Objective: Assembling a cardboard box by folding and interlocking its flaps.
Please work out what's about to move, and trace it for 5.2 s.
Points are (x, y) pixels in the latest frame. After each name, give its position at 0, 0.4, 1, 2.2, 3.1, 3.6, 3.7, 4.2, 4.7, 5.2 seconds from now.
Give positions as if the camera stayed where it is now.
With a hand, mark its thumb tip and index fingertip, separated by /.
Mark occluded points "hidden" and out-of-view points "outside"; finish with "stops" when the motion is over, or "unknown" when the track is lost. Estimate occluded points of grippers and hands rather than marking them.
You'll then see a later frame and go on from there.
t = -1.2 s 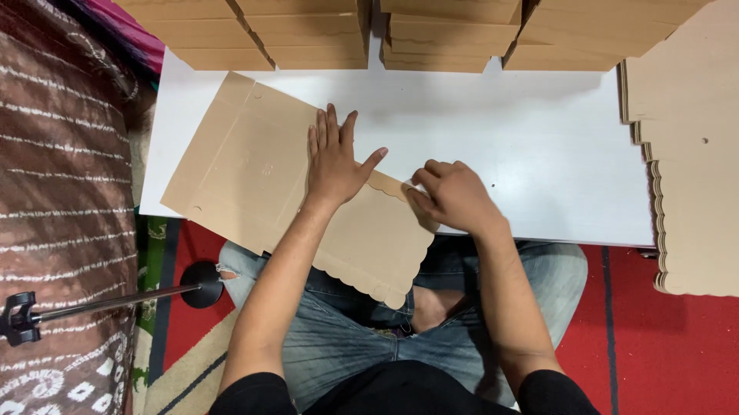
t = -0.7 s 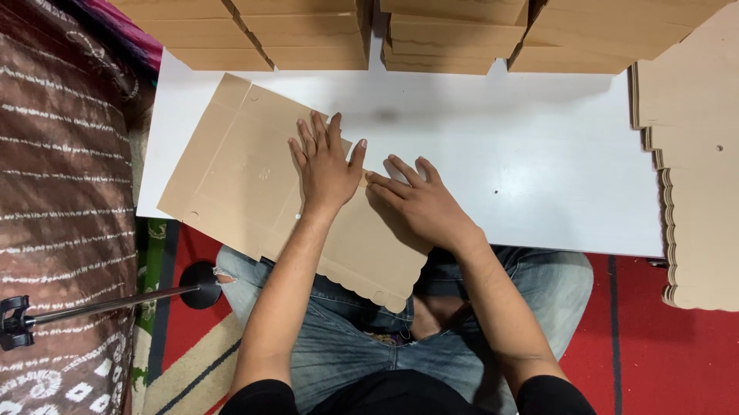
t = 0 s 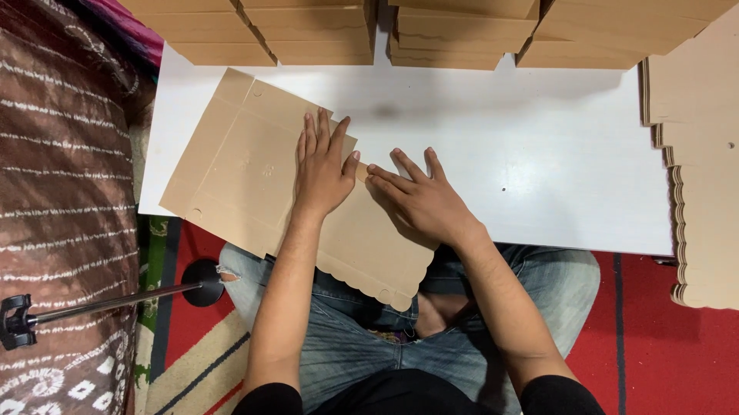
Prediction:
right hand: (396, 204)/(369, 179) (400, 204)/(378, 181) (438, 218)/(404, 187) (447, 220)/(435, 200) (428, 221)/(414, 193) (387, 216)/(379, 178) (382, 217)/(374, 176) (382, 218)/(372, 177) (398, 218)/(388, 182) (419, 219)/(410, 188)

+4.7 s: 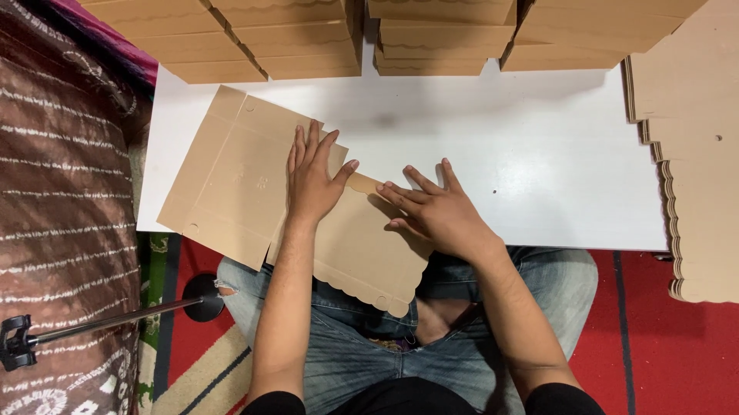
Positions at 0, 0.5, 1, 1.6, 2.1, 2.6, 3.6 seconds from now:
flat cardboard box blank with scalloped flaps: (296, 203) (296, 203) (296, 202) (297, 202) (297, 201) (309, 202) (385, 201)
left hand: (357, 162)/(337, 133) (354, 158)/(337, 134) (350, 157)/(330, 129) (351, 157)/(330, 131) (351, 156)/(332, 132) (349, 154)/(334, 132) (410, 143)/(383, 125)
right hand: (390, 225)/(380, 190) (412, 225)/(401, 195) (427, 225)/(413, 202) (442, 224)/(430, 202) (442, 213)/(434, 197) (446, 198)/(437, 179) (461, 200)/(482, 160)

